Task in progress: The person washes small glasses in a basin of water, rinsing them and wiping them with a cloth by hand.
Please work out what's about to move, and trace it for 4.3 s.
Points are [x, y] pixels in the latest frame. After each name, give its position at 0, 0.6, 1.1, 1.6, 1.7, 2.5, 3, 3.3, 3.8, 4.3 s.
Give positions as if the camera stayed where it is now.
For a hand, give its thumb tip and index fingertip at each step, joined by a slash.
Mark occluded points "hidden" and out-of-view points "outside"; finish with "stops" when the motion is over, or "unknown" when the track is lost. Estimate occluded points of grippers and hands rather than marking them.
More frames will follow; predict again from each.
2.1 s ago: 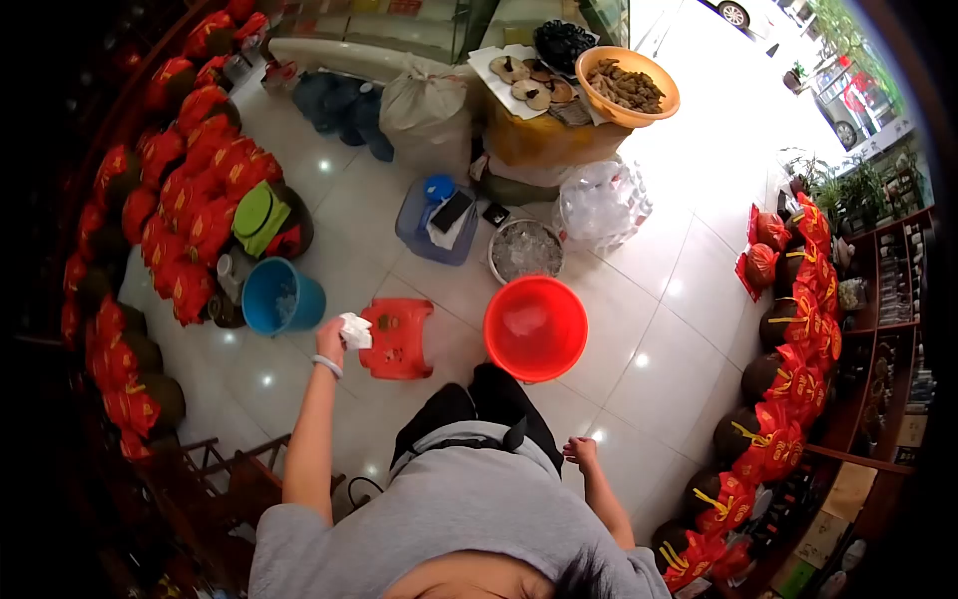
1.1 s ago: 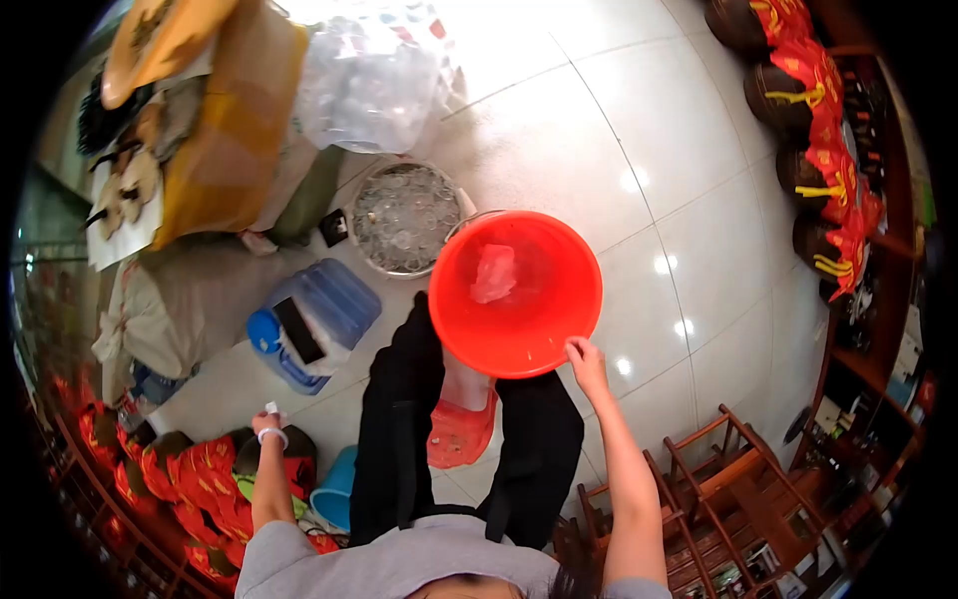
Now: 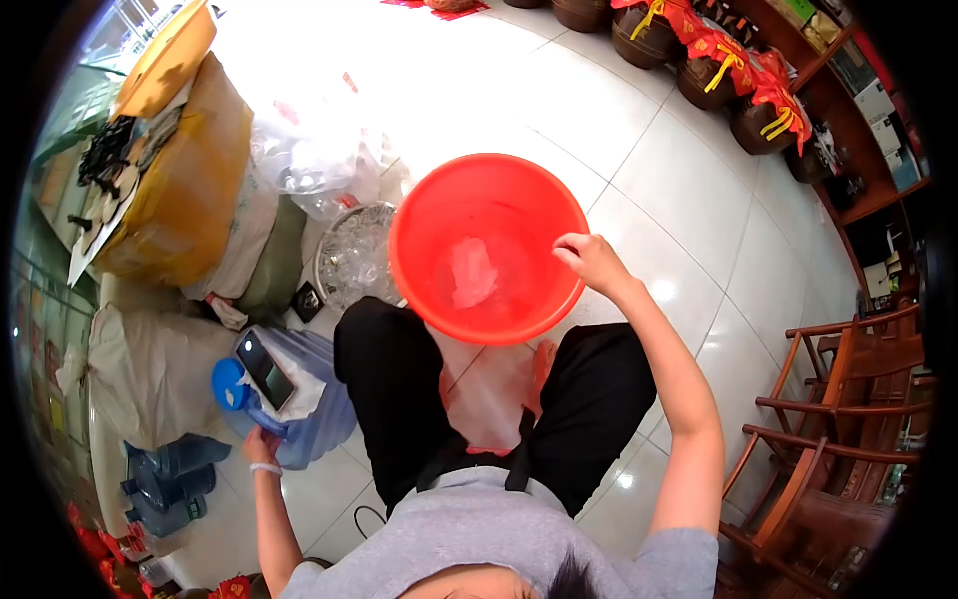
small white washing cloth: [472, 271] [472, 271] [472, 267] [491, 256] [480, 243] [492, 291] [477, 308] [473, 253] [493, 217] [487, 205]
small clear glass: hidden hidden hidden hidden hidden hidden hidden [477, 272] [490, 252] [480, 243]
left hand: [260, 422]/[264, 419] [322, 333]/[332, 322] [452, 222]/[449, 213] [442, 233]/[439, 223] [446, 237]/[442, 227] [420, 231]/[421, 214] [421, 232]/[420, 221] [443, 228]/[441, 221] [480, 214]/[490, 220] [474, 201]/[502, 215]
right hand: [558, 252]/[559, 249] [505, 275]/[504, 270] [461, 266]/[461, 259] [478, 247]/[490, 249] [473, 232]/[484, 237] [481, 310]/[484, 307] [469, 315]/[473, 317] [463, 257]/[462, 264] [496, 217]/[487, 224] [484, 226]/[479, 218]

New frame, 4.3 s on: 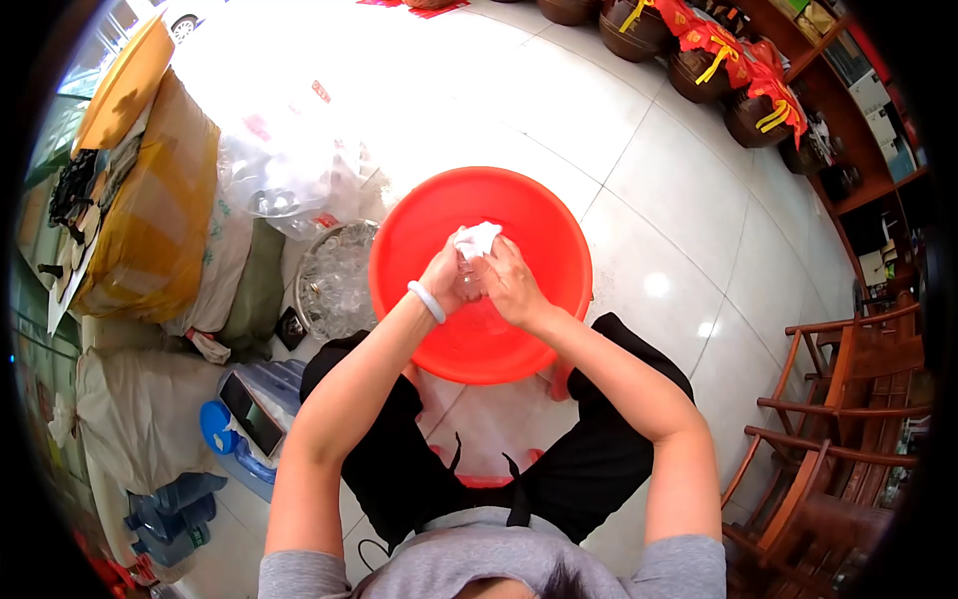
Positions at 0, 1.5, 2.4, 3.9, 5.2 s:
small white washing cloth: [477, 240] [503, 226] [512, 227] [505, 230] [474, 270]
small clear glass: [470, 276] [471, 245] [478, 259] [474, 265] [456, 292]
small clear glass: hidden [481, 271] [503, 248] [495, 243] [476, 281]
left hand: [462, 228]/[494, 242] [463, 226]/[486, 240] [475, 237]/[501, 234] [482, 236]/[497, 230] [465, 280]/[466, 269]
right hand: [475, 263]/[468, 251] [495, 234]/[497, 229] [511, 224]/[505, 240] [485, 255]/[494, 231] [481, 250]/[476, 273]

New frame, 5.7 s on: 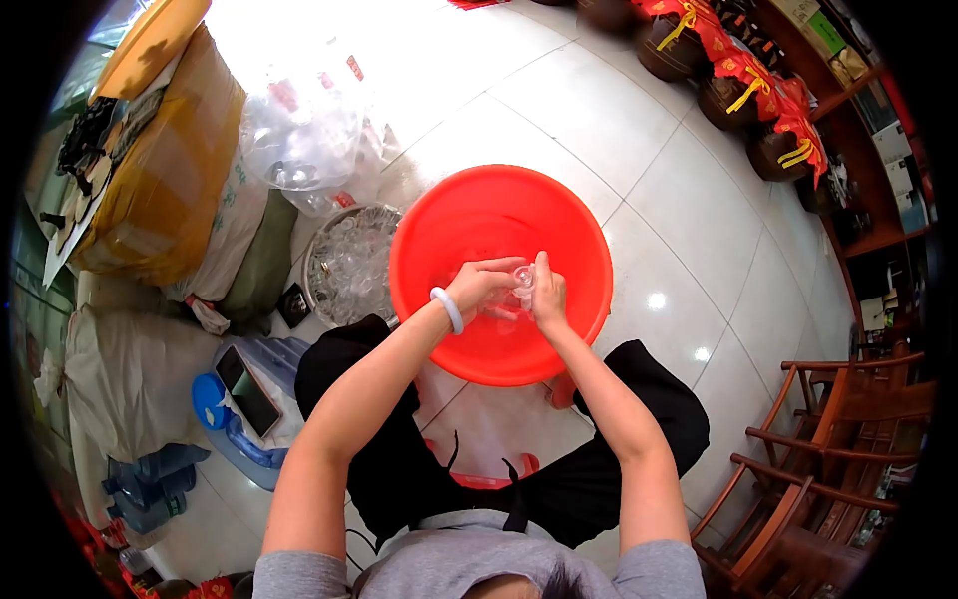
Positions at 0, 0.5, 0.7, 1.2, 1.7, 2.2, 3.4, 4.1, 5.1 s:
small white washing cloth: [527, 285] [517, 249] [531, 242] [516, 229] [513, 227] [507, 233] [518, 287] [515, 262] [457, 264]
small clear glass: [498, 301] [488, 270] [488, 269] [490, 269] [486, 265] [483, 258] hidden hidden [449, 284]
small clear glass: [522, 280] [507, 252] [511, 256] [519, 257] [519, 256] [541, 242] [530, 297] [529, 275] [517, 299]
left hand: [518, 280]/[523, 265] [491, 243]/[507, 246] [496, 244]/[504, 240] [502, 243]/[518, 242] [496, 237]/[511, 237] [490, 230]/[506, 231] [519, 286]/[521, 287] [519, 273]/[514, 272] [450, 245]/[447, 256]
right hand: [543, 255]/[522, 284] [518, 258]/[518, 238] [522, 252]/[519, 237] [518, 265]/[509, 237] [511, 268]/[517, 239] [552, 235]/[543, 220] [526, 260]/[514, 278] [538, 251]/[525, 267] [507, 311]/[514, 293]

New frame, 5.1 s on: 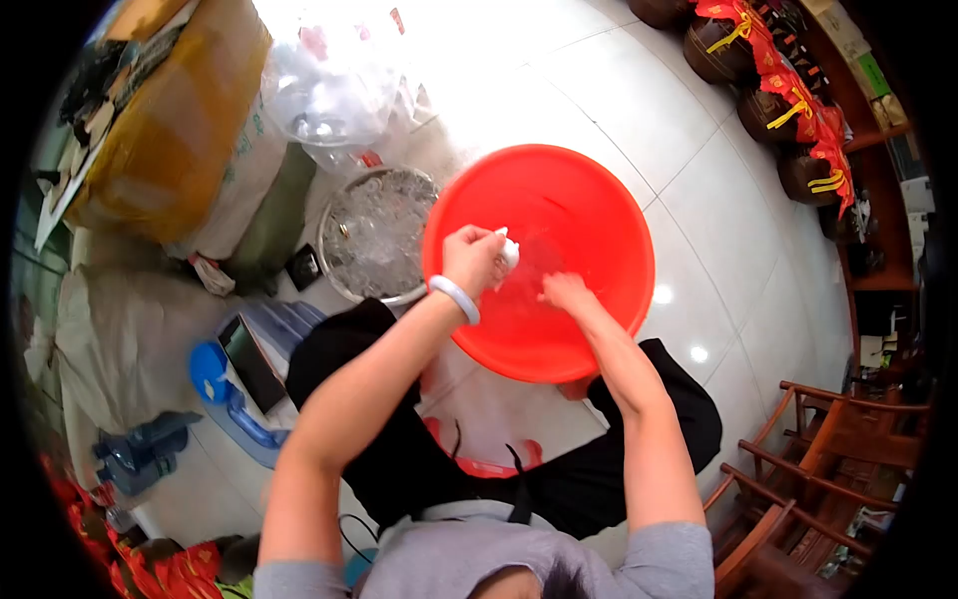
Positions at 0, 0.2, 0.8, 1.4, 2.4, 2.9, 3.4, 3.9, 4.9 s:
small white washing cloth: [507, 252] [510, 250] [517, 248] [526, 245] [526, 243] [525, 242] [522, 247] [525, 236] [532, 275]
small clear glass: [497, 273] [497, 272] [504, 271] [513, 270] [515, 267] [514, 266] [511, 258] [515, 254] [532, 304]
small clear glass: [549, 288] [535, 242] [526, 325] [553, 266] [575, 235] [557, 262] [558, 277] [542, 275] [535, 267]
right hand: [539, 300]/[546, 281] [527, 256]/[537, 240] [519, 348]/[527, 328] [544, 262]/[551, 258] [552, 248]/[557, 241] [573, 242]/[568, 238] [558, 258]/[559, 257] [521, 280]/[545, 249] [530, 260]/[536, 256]

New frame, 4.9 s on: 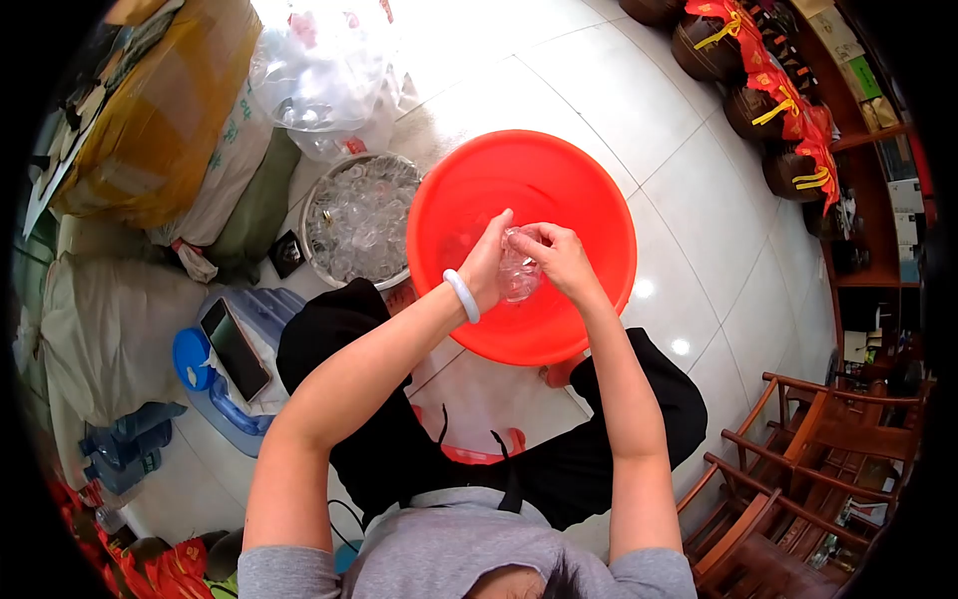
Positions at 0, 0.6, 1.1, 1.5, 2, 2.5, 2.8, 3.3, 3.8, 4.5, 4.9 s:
small white washing cloth: [515, 255] [526, 268] [522, 280] [518, 269] [535, 269] [556, 281] [575, 285] [561, 292] [542, 297] [545, 273] [541, 295]
small clear glass: [515, 283] [510, 289] [503, 298] [497, 304] [510, 284] [514, 250] [525, 241] [529, 272] [505, 289] [329, 228] [364, 278]
small clear glass: [518, 247] [531, 239] [553, 229] [542, 214] [539, 242] [560, 243] [579, 243] [554, 258] [527, 265] [342, 211] [357, 275]
left hand: [506, 211]/[540, 238] [507, 217]/[530, 256] [524, 286]/[514, 282] [517, 274]/[509, 274] [528, 232]/[537, 260] [520, 218]/[527, 233] [522, 212]/[536, 234] [538, 233]/[537, 249] [536, 274]/[524, 264] [339, 201]/[346, 203] [364, 262]/[365, 266]
right hand: [513, 240]/[519, 237] [517, 232]/[521, 234] [567, 211]/[545, 220] [533, 218]/[535, 220] [553, 223]/[536, 230] [561, 233]/[560, 233] [566, 241]/[576, 234] [563, 246]/[558, 238] [540, 250]/[539, 246] [544, 226]/[537, 236] [529, 259]/[527, 269]

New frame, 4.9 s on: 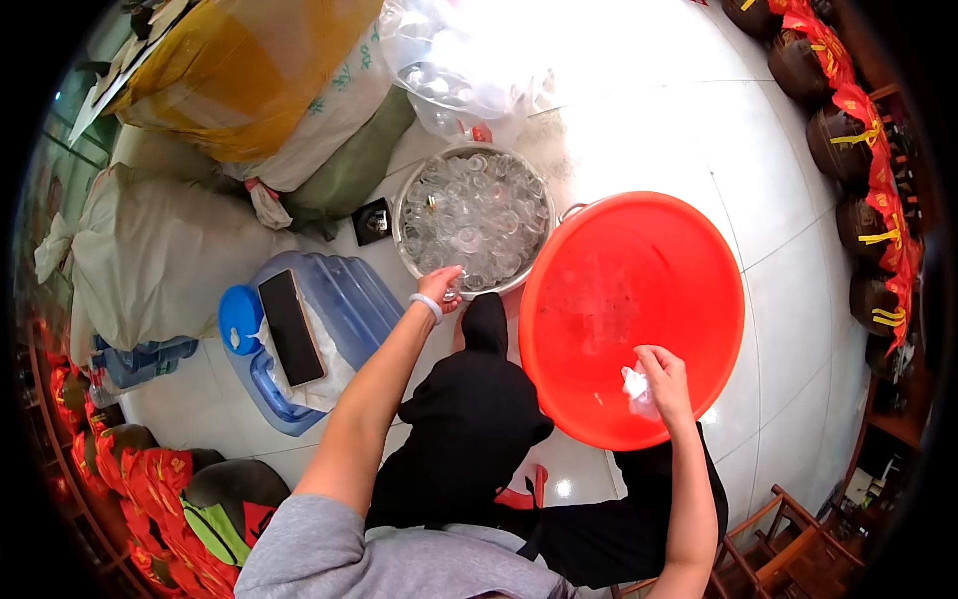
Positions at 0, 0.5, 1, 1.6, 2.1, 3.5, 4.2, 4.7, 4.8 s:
small white washing cloth: [639, 389] [640, 388] [639, 385] [650, 379] [658, 375] [595, 292] [663, 315] [681, 313] [685, 308]
small clear glass: [446, 279] [444, 282] [415, 245] hidden hidden hidden hidden hidden hidden
small clear stemmed glass: hidden hidden hidden hidden hidden hidden [642, 309] [648, 293] [660, 296]
left hand: [459, 268]/[457, 270] [460, 273]/[457, 289] [430, 240]/[410, 240] [429, 240]/[410, 220] [425, 232]/[404, 220] [586, 274]/[603, 242] [644, 329]/[653, 289] [654, 276]/[649, 296] [666, 282]/[656, 295]

